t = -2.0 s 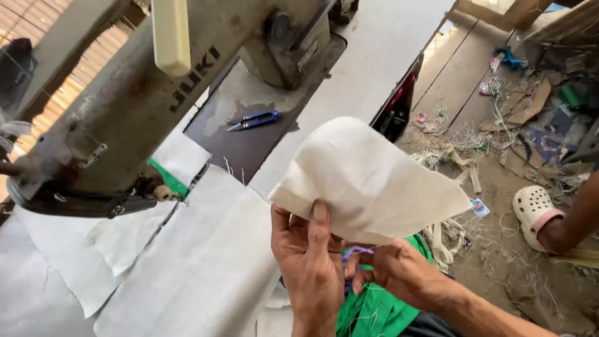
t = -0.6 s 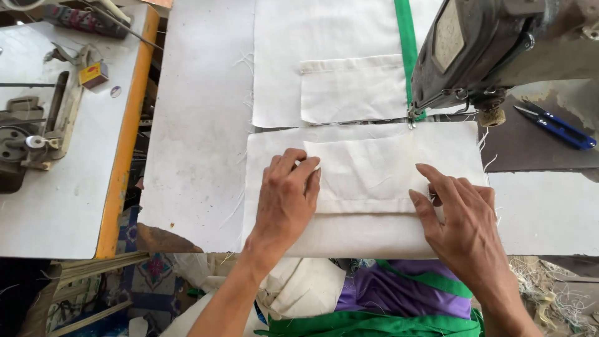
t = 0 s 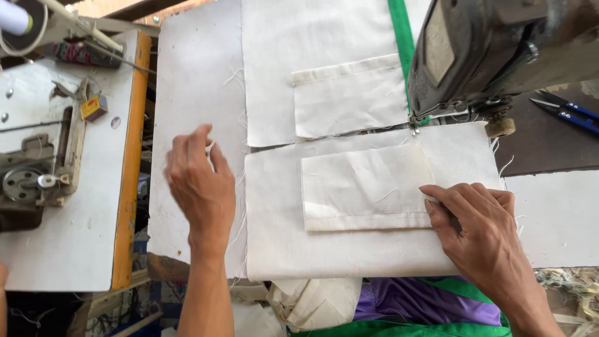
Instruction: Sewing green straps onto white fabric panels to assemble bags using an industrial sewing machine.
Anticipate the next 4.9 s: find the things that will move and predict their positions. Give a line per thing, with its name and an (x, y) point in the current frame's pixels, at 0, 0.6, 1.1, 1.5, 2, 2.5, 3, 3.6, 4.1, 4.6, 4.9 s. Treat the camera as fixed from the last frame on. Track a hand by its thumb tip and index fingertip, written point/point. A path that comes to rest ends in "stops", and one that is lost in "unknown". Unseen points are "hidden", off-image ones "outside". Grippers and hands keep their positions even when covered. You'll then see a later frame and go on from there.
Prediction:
small white fabric pocket piece: (367, 187) (369, 187) (366, 189) (369, 187) (372, 187) (368, 183) (369, 185) (367, 177) (363, 180) (359, 172) (359, 172)
left hand: (211, 148)/(210, 129) (249, 132)/(258, 133) (312, 182)/(299, 166) (311, 171)/(313, 161) (312, 169)/(315, 158) (304, 168)/(308, 141) (303, 165)/(305, 136) (304, 157)/(292, 123) (301, 154)/(287, 117) (327, 184)/(313, 152) outside/(466, 331)
right hand: (431, 207)/(423, 194) (433, 209)/(425, 195) (437, 200)/(434, 178) (434, 180)/(421, 158) (421, 149)/(431, 150) (423, 145)/(435, 137) (449, 181)/(441, 137) (434, 155)/(471, 128) (442, 172)/(437, 132) (514, 188)/(540, 152) (475, 305)/(482, 275)

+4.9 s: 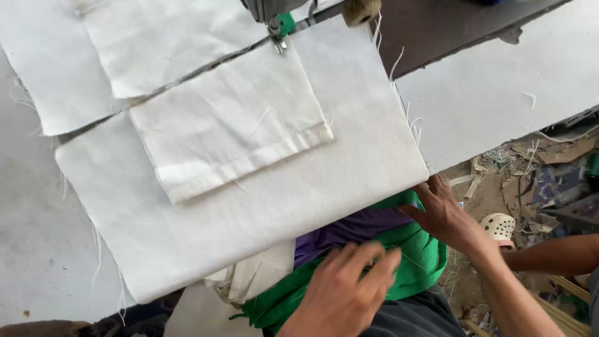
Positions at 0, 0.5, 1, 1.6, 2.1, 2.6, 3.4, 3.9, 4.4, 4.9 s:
green fabric strap: hidden (427, 250) (415, 287) (340, 247) (359, 260) (340, 243) (293, 236) (283, 231) (273, 232) (369, 265)
left hand: (387, 272)/(396, 255) (324, 240)/(319, 224) (347, 302)/(334, 301) (363, 302)/(352, 303) (383, 305)/(367, 306) (335, 257)/(327, 249) (290, 243)/(287, 233) (277, 243)/(282, 234) (271, 245)/(270, 234) (393, 296)/(386, 273)
right hand: (402, 211)/(403, 181) (509, 268)/(501, 261) (526, 267)/(514, 264) (412, 167)/(404, 163) (380, 159)/(372, 156) (472, 188)/(474, 196) (479, 188)/(488, 189) (460, 159)/(456, 157) (391, 141)/(386, 130) unknown

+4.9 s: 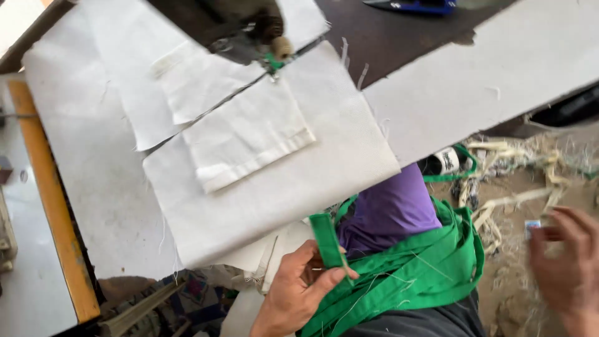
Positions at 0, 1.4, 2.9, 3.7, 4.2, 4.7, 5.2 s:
small white fabric pocket piece: (249, 133) (240, 137) (243, 144) (241, 144) (241, 145) (241, 143) (241, 138)
large white fabric panel: (276, 173) (276, 192) (278, 198) (281, 200) (283, 201) (279, 200) (280, 195)
green fabric strap: (328, 243) (305, 154) (305, 138) (309, 150) stops
left hand: (343, 268)/(345, 252) (270, 141)/(267, 123) (280, 141)/(273, 110) (285, 143)/(280, 113) (282, 140)/(280, 110) stops

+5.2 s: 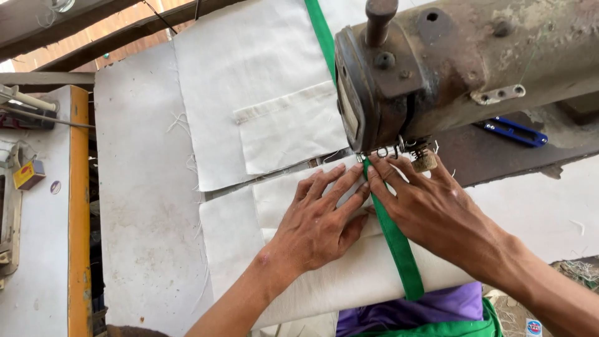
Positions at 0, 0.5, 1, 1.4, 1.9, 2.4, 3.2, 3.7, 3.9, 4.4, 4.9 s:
small white fabric pocket piece: (309, 198) (308, 197) (306, 194) (308, 189) (306, 177) (299, 164) (293, 137) (294, 138) (296, 138) (291, 124) (287, 101)
large white fabric panel: (332, 262) (330, 264) (328, 256) (321, 259) (321, 246) (319, 245) (315, 221) (314, 214) (317, 212) (313, 206) (314, 187)
white panel with pocket and green strap: (276, 89) (276, 89) (276, 89) (276, 89) (283, 86) (274, 100) (270, 72) (254, 116) (258, 109) (257, 96) (253, 69)
green fabric strap: (395, 236) (392, 234) (392, 226) (406, 227) (389, 219) (385, 215) (387, 217) (392, 225) (387, 220) (388, 216) (385, 205)
left hand: (365, 215)/(369, 185) (361, 209)/(366, 182) (358, 205)/(362, 180) (360, 227)/(371, 219) (358, 218)/(373, 204) (349, 210)/(362, 196) (351, 205)/(362, 189) (382, 276)/(393, 257) (383, 280)/(396, 265) (378, 262)/(396, 240) (374, 240)/(387, 219)
right hand: (393, 191)/(372, 169) (393, 186)/(370, 164) (417, 212)/(376, 197) (414, 240)/(399, 218) (435, 236)/(389, 218) (416, 267)/(384, 248) (425, 229)/(383, 214) (429, 296)/(402, 272) (420, 281)/(397, 265) (413, 249)/(394, 243) (407, 225)/(386, 217)

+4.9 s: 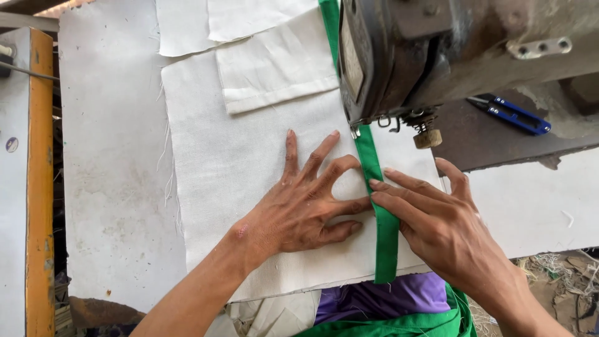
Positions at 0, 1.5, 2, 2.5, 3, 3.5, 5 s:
small white fabric pocket piece: (277, 64) (263, 57) (271, 66) (274, 74) (268, 30) (267, 32) (251, 21)
large white fabric panel: (301, 164) (289, 135) (292, 150) (295, 149) (282, 97) (284, 93) (270, 79)
white panel with pocket and green strap: (239, 17) hidden outside stops
green fabric strap: (376, 187) (373, 181) (377, 196) (374, 187) (374, 179) (378, 176) (366, 159)
left hand: (361, 223)/(377, 202) (354, 232)/(372, 215) (363, 243)/(378, 225) (359, 242)/(373, 225) (347, 193)/(367, 172) (346, 189)/(372, 172) (338, 182)/(361, 165)

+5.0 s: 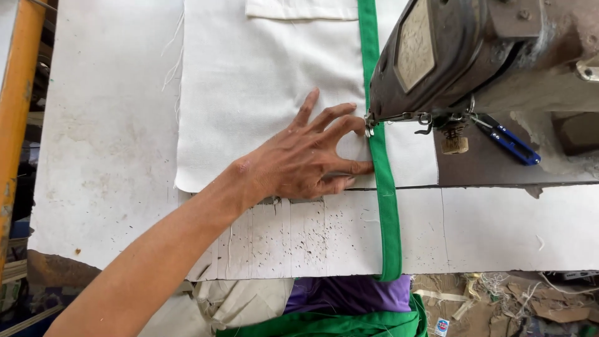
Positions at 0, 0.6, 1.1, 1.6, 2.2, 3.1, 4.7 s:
small white fabric pocket piece: (301, 8) outside outside (326, 0) outside (232, 239) (201, 202)
large white fabric panel: (304, 70) (291, 85) (303, 79) (308, 101) (301, 106) (338, 209) (304, 206)
white panel with pocket and green strap: outside outside outside outside outside (122, 44) (96, 45)
green fabric strap: (382, 168) (378, 153) (384, 159) (391, 195) (377, 191) (331, 136) (339, 131)
blue thread snips: (507, 140) (507, 140) (507, 140) outside outside hidden hidden
left hand: (351, 185)/(375, 173) (352, 187)/(376, 173) (356, 191)/(375, 180) (359, 195)/(376, 181) (255, 61)/(256, 40) (258, 170)/(240, 126) (342, 160)/(361, 142)

